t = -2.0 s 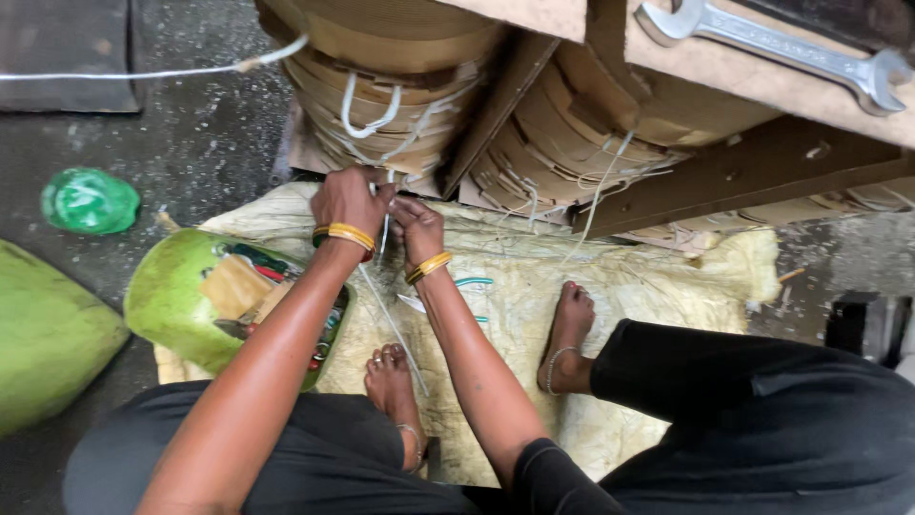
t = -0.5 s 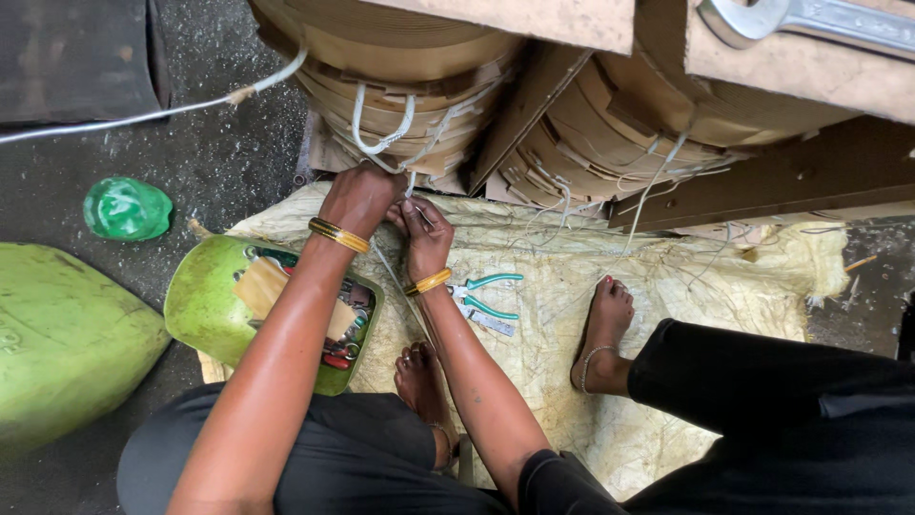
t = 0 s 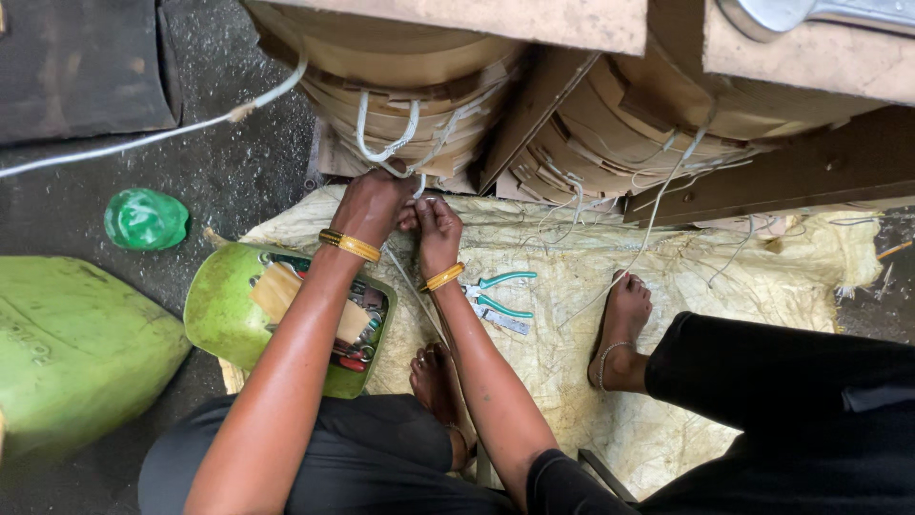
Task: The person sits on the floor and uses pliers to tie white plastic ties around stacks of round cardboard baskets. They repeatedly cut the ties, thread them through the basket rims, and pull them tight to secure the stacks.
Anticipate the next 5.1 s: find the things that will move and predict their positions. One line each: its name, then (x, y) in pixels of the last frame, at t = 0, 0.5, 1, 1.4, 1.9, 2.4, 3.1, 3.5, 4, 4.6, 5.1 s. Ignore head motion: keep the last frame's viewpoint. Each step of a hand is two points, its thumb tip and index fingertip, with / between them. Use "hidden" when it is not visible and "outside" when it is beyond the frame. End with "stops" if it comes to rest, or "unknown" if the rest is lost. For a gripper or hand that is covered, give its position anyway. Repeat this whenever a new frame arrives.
right hand: (418, 193)/(406, 194) (419, 193)/(401, 196) (411, 197)/(404, 197) (425, 214)/(425, 201) (419, 209)/(417, 208) (415, 203)/(413, 201) (418, 196)/(406, 210) (413, 219)/(422, 206) (426, 213)/(438, 207) (426, 215)/(430, 216) (425, 210)/(412, 237)

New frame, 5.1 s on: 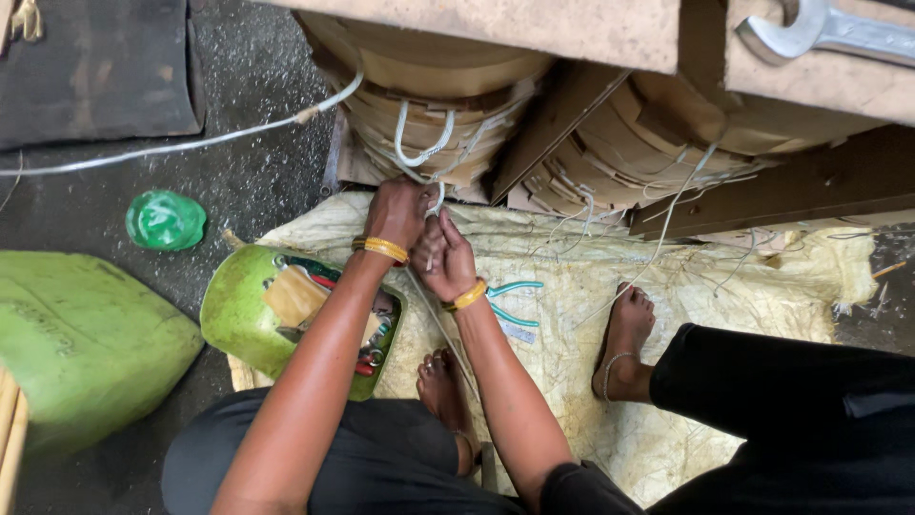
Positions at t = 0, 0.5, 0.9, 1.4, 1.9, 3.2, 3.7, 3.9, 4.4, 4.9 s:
teal-handled pliers: (506, 300) (506, 300) (506, 300) (492, 315) (472, 297) (479, 290) (498, 296) (506, 296) (535, 302) (535, 302)
flat metal knife: (515, 332) (515, 332) (515, 332) (515, 332) (515, 332) (515, 332) (515, 332) (515, 332) (515, 332) (545, 351)
left hand: (432, 189)/(442, 180) (432, 194)/(440, 187) (420, 212)/(438, 200) (427, 223)/(430, 209) (434, 217)/(431, 211) (426, 216)/(428, 203) (423, 221)/(430, 207) (419, 227)/(428, 213) (428, 217)/(437, 206) (574, 257)/(572, 255)
right hand: (447, 214)/(433, 239) (435, 218)/(437, 215) (446, 253)/(442, 254) (498, 335)/(507, 306) (455, 312)/(458, 308) (464, 307)/(478, 304) (492, 314)/(506, 312) (507, 316)/(521, 309) (496, 329)/(498, 313) (539, 362)/(540, 356)

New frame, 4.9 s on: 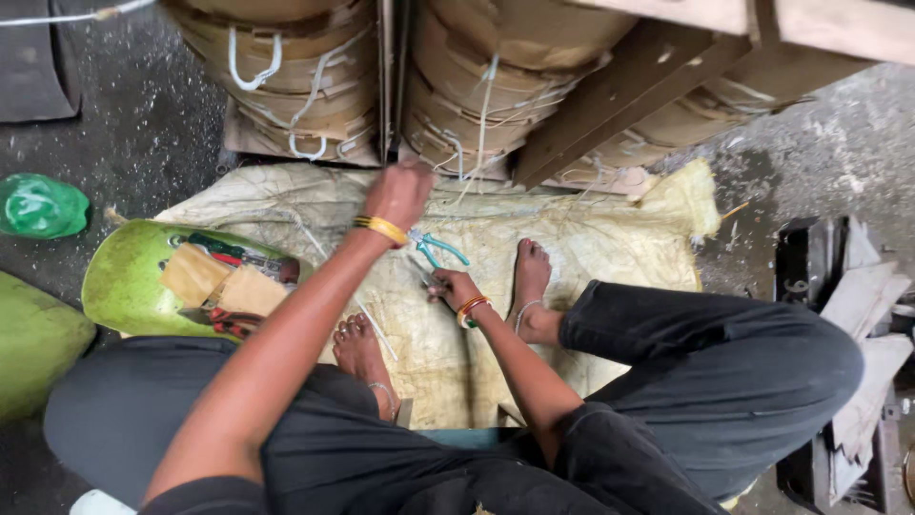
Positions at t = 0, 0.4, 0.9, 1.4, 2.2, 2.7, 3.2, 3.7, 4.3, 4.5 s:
flat metal knife: (426, 276) (517, 264) (495, 189) hidden hidden hidden hidden (527, 202) (506, 185) hidden
left hand: (422, 170)/(423, 171) (478, 161)/(498, 143) (451, 210)/(463, 198) (460, 213)/(467, 219) (452, 224)/(462, 225) (450, 241)/(453, 250) (467, 193)/(469, 196) (505, 229)/(505, 221) (491, 221)/(489, 223) (491, 223)/(497, 230)
right hand: (422, 287)/(423, 282) (522, 275)/(526, 261) (511, 201)/(512, 194) (480, 191)/(478, 169) (486, 213)/(474, 197) (478, 242)/(472, 227) (532, 290)/(528, 285) (552, 217)/(555, 213) (535, 200)/(533, 194) (519, 186)/(516, 174)

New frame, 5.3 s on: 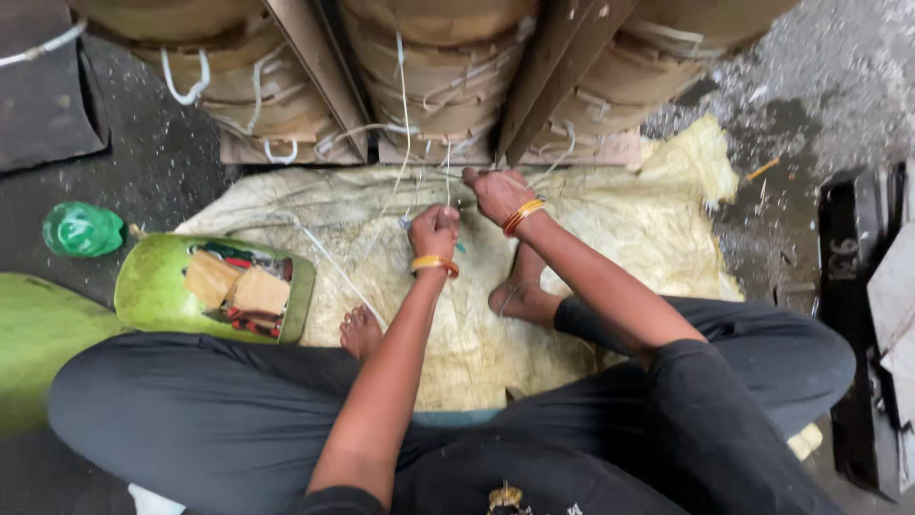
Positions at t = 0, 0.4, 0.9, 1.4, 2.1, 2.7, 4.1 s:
teal-handled pliers: (457, 248) (457, 248) (427, 234) (451, 280) (455, 297) (460, 290) (454, 288)
white plastic tie sleeve: (346, 280) (346, 280) (326, 249) (328, 252) (418, 314) (410, 314) (405, 294)
left hand: (445, 214)/(454, 224) (433, 216)/(448, 217) (378, 276)/(361, 259) (348, 248)/(344, 239) (421, 290)/(430, 266) (428, 289)/(437, 257) (421, 282)/(437, 254)
right hand: (482, 195)/(475, 181) (496, 274)/(506, 242) (452, 246)/(448, 226) (460, 293)/(462, 284) (449, 314)/(442, 294) (450, 306)/(449, 304) (447, 300)/(457, 294)

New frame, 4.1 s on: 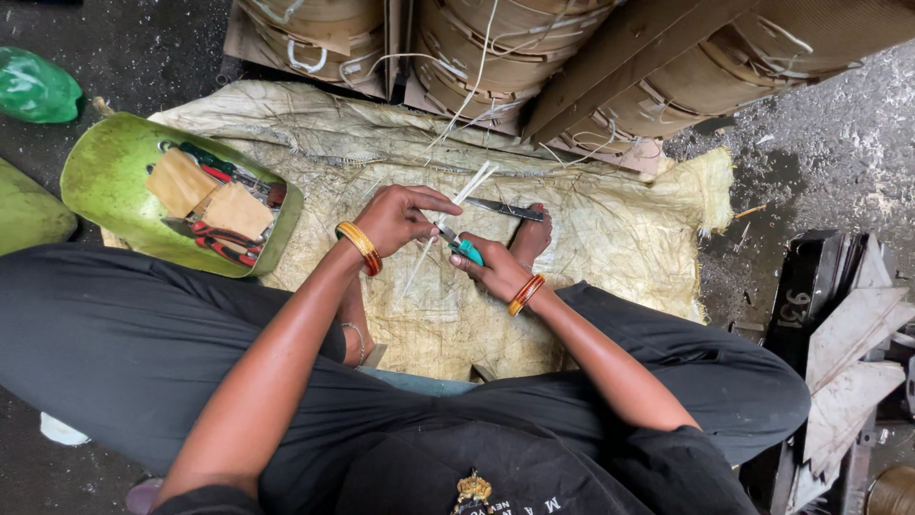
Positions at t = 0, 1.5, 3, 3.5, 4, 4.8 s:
teal-handled pliers: (463, 249) (463, 254) (430, 225) stops
white plastic tie sleeve: (433, 239) (442, 244) (470, 211) (461, 195) (441, 184) (434, 180)
short white plastic tie sleeve: (479, 182) (484, 189) hidden (535, 162) stops
left hand: (434, 234)/(459, 209) (447, 240)/(466, 212) (443, 245)/(466, 227) (452, 88)/(453, 84) (469, 96)/(473, 106) (471, 98)/(476, 105)
right hand: (452, 260)/(461, 257) (448, 262)/(452, 273) (473, 203)/(464, 190) (456, 201)/(461, 196) (435, 181)/(441, 158) (429, 179)/(433, 154)

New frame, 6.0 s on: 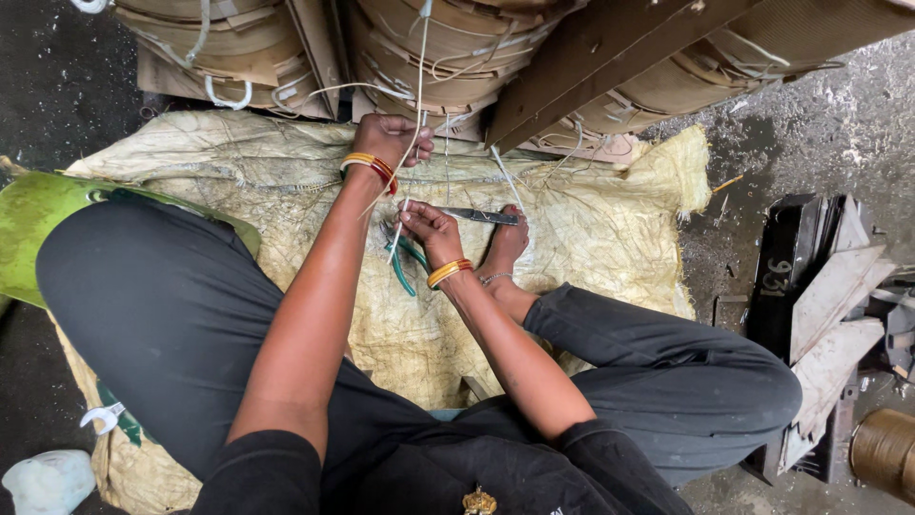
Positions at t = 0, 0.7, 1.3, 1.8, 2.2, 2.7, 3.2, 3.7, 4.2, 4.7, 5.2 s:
white plastic tie sleeve: (399, 229) (415, 177) (421, 168) (430, 147) hidden hidden hidden (418, 122) (413, 130) (408, 138) (403, 147)
left hand: (435, 124)/(433, 128) (429, 121)/(438, 121) (437, 112)/(437, 112) (439, 104)/(439, 112) (450, 96)/(452, 101) (436, 78)/(432, 68) (431, 74)/(433, 76) (433, 84)/(437, 99) (439, 86)/(445, 117) (424, 101)/(432, 102) (420, 110)/(431, 116)
right hand: (397, 207)/(393, 196) (421, 140)/(410, 138) (414, 142)/(407, 142) (428, 127)/(415, 132) (431, 136)/(431, 133) (424, 102)/(418, 95) (432, 132)/(420, 130) (429, 123)/(422, 132) (429, 119)/(424, 137) (409, 146)/(425, 167) (393, 154)/(394, 157)

